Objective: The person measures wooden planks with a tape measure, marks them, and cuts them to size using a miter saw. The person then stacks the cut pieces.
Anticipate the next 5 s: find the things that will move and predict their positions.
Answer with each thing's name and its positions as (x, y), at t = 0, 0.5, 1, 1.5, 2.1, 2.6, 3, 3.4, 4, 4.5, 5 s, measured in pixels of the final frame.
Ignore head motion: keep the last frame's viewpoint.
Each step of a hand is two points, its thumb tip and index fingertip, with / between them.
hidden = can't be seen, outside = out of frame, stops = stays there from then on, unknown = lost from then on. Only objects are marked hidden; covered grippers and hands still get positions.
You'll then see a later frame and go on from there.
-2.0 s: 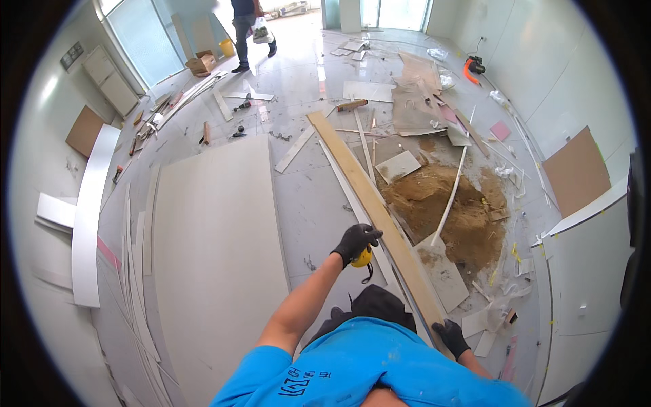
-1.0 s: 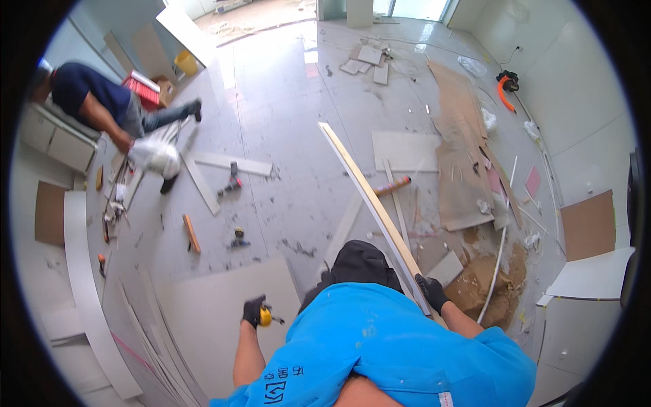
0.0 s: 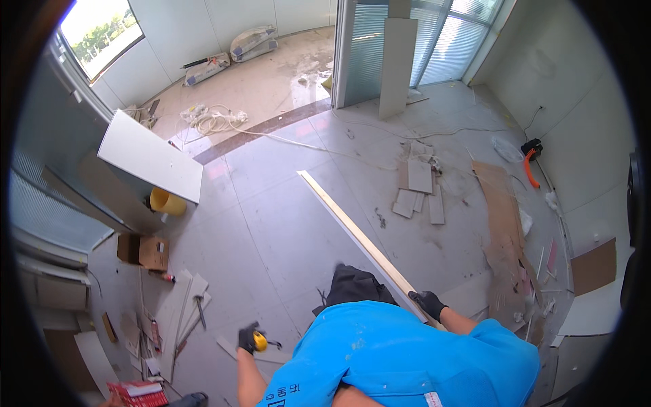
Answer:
long wooden plank: (374, 252) (326, 143) (301, 89) (306, 54) (337, 31) (376, 18) (401, 16) (429, 15) (463, 22) (493, 33) (517, 49)
yellow tape measure: (259, 341) (226, 246) (203, 122) (245, 58) (280, 19) (328, 6) (358, 1) (384, 1) (437, 3) (474, 17) (506, 33)
left hand: (253, 326)/(258, 323) (224, 230)/(229, 234) (207, 113)/(209, 116) (227, 84)/(227, 86) (287, 17)/(286, 19) (316, 24)/(315, 25) (364, 1)/(363, 3) (389, 2)/(388, 4) (441, 5)/(440, 6) (460, 15)/(459, 16) (509, 36)/(509, 36)
right hand: (410, 293)/(415, 302) (345, 161)/(353, 179) (305, 98)/(309, 113) (305, 56)/(303, 68) (328, 31)/(326, 40) (369, 16)/(366, 22) (388, 11)/(386, 16) (421, 11)/(418, 15) (455, 15)/(452, 18) (487, 28)/(485, 29) (509, 39)/(506, 40)

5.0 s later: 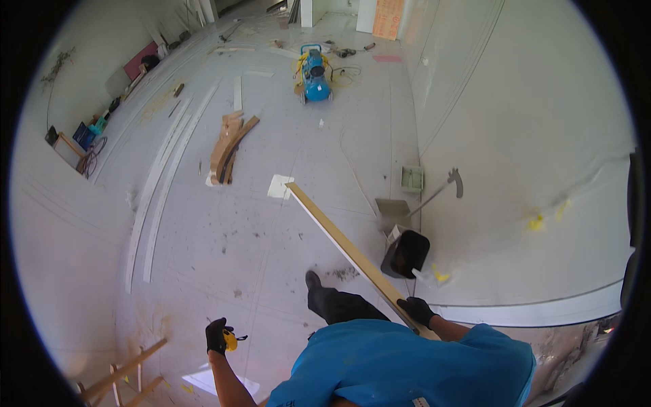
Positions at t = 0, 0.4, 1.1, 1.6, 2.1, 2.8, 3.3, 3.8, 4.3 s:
long wooden plank: (364, 263) (310, 161) (278, 77) (273, 49) (268, 33) (261, 19) (263, 7) (265, 4) outside
yellow tape measure: (230, 341) (201, 237) (195, 123) (214, 94) (214, 51) (217, 30) (227, 16) (235, 7) hidden
left hand: (223, 322)/(227, 324) (227, 277)/(232, 282) (198, 116)/(200, 119) (217, 91)/(217, 93) (216, 49)/(217, 52) (221, 28)/(221, 30) (231, 28)/(232, 29) (237, 6)/(237, 7) (240, 11)/(240, 12)
right hand: (399, 303)/(406, 309) (332, 183)/(343, 198) (288, 84)/(294, 94) (279, 51)/(283, 55) (271, 33)/(273, 36) (264, 17)/(266, 20) (264, 5)/(265, 8) (264, 3)/(265, 4) outside

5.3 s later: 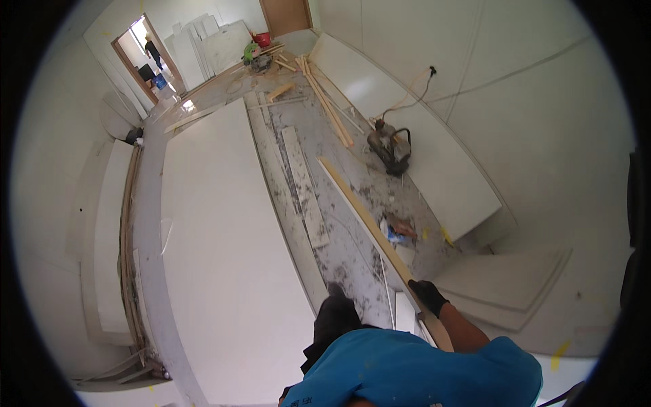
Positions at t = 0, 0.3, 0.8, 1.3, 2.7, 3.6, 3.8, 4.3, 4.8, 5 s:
long wooden plank: (392, 254) (359, 165) (324, 83) (299, 50) (286, 16) (299, 19) (300, 24) (305, 37) (307, 47) (308, 46)
yellow tape measure: hidden (276, 300) (256, 160) (247, 137) (258, 37) (282, 21) (282, 21) (296, 27) (309, 32) (315, 33)
left hand: (300, 369)/(302, 373) (274, 281)/(276, 286) (259, 149)/(262, 153) (252, 130)/(253, 133) (261, 35)/(263, 37) (287, 21)/(287, 22) (287, 21)/(286, 22) (302, 27)/(300, 29) (313, 33)/(314, 34) (318, 33)/(319, 34)
right hand: (412, 284)/(414, 293) (388, 211)/(390, 217) (344, 111)/(350, 120) (318, 70)/(324, 75) (292, 27)/(294, 30) (300, 24)/(302, 26) (301, 29)/(302, 30) (306, 40)/(306, 41) (307, 48)/(308, 51) (311, 49)/(312, 51)

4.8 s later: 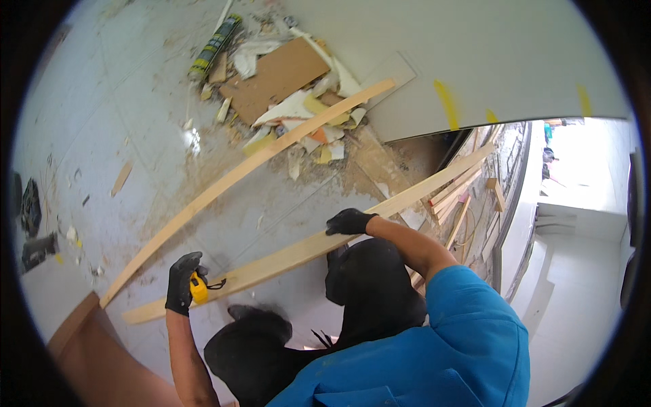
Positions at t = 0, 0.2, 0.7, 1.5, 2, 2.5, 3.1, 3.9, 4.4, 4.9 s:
long wooden plank: (325, 241) (318, 240) (308, 247) stops
yellow tape measure: (198, 288) (197, 248) (206, 211) (236, 226) (277, 185) (280, 181) (278, 188) (514, 196) (507, 131) (432, 102)
left hand: (195, 259)/(200, 255) (192, 225)/(199, 220) (192, 190)/(182, 180) (143, 240)/(138, 227) (129, 270)/(130, 267) (134, 267)/(137, 262) (135, 267)/(138, 262) (135, 257)/(138, 250) (139, 251)/(142, 250) (144, 254)/(141, 250)
right hand: (329, 236)/(331, 229) (326, 221)/(323, 217) (194, 218)/(186, 194) (227, 219)/(224, 219) (269, 178)/(269, 176) (275, 171)/(267, 173) (277, 176)/(270, 176) (510, 173)/(502, 168) unknown

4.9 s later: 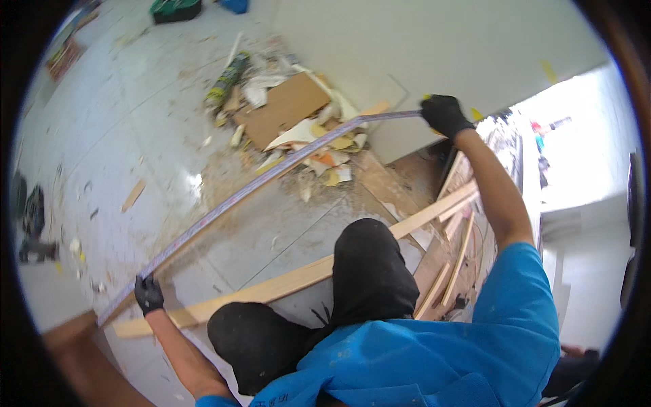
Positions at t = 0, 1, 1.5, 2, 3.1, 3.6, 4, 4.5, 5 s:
yellow tape measure: (435, 120) (410, 110) (408, 107) (409, 108) (407, 107) (420, 115) (407, 164) (404, 235) (495, 357)
left hand: (152, 276)/(149, 272) (128, 277)/(133, 276) (128, 280)/(134, 278) (129, 279)/(135, 278) (128, 280)/(133, 278) (132, 275)/(137, 273) (176, 286)/(176, 283) (300, 337)/(292, 325) (280, 333)/(265, 307)
right hand: (425, 112)/(427, 114) (407, 109)/(406, 109) (405, 108)/(405, 108) (405, 108)/(406, 108) (405, 108)/(404, 108) (413, 112)/(413, 113) (404, 158)/(405, 157) (386, 239)/(376, 238) (475, 353)/(467, 351)

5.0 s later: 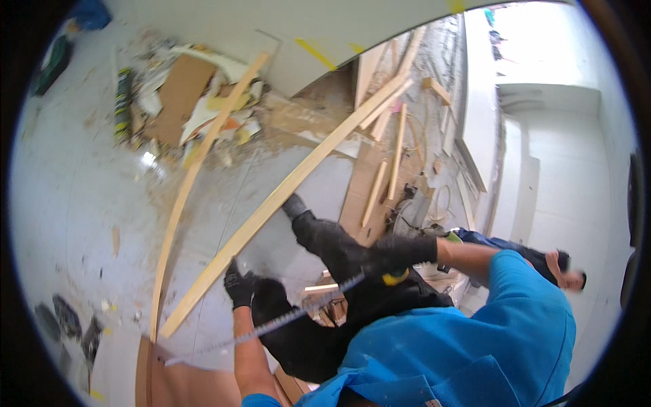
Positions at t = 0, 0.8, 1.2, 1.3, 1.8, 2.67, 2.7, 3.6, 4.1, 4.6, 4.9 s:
long wooden plank: (280, 195) (311, 202) (346, 210) (375, 196) (574, 129) (603, 196) (598, 201) (540, 213) (551, 153) (435, 119) (392, 147)
yellow tape measure: (395, 275) (419, 311) (436, 335) (435, 332) (500, 260) (610, 233) (608, 235) (610, 260) (545, 280) (442, 271) (426, 302)
left hand: (250, 273)/(232, 260) (256, 271)/(248, 264) (318, 280)/(294, 282) (348, 271)/(331, 267) unknown
right hand: (373, 273)/(369, 269) (414, 308)/(410, 302) (433, 330)/(433, 325) (435, 323)/(434, 318) (507, 245)/(500, 240) (615, 238)/(614, 228) (613, 240)/(612, 231) (616, 274)/(617, 264) (547, 290)/(545, 281) (444, 292)/(440, 282) (430, 317)/(425, 310)

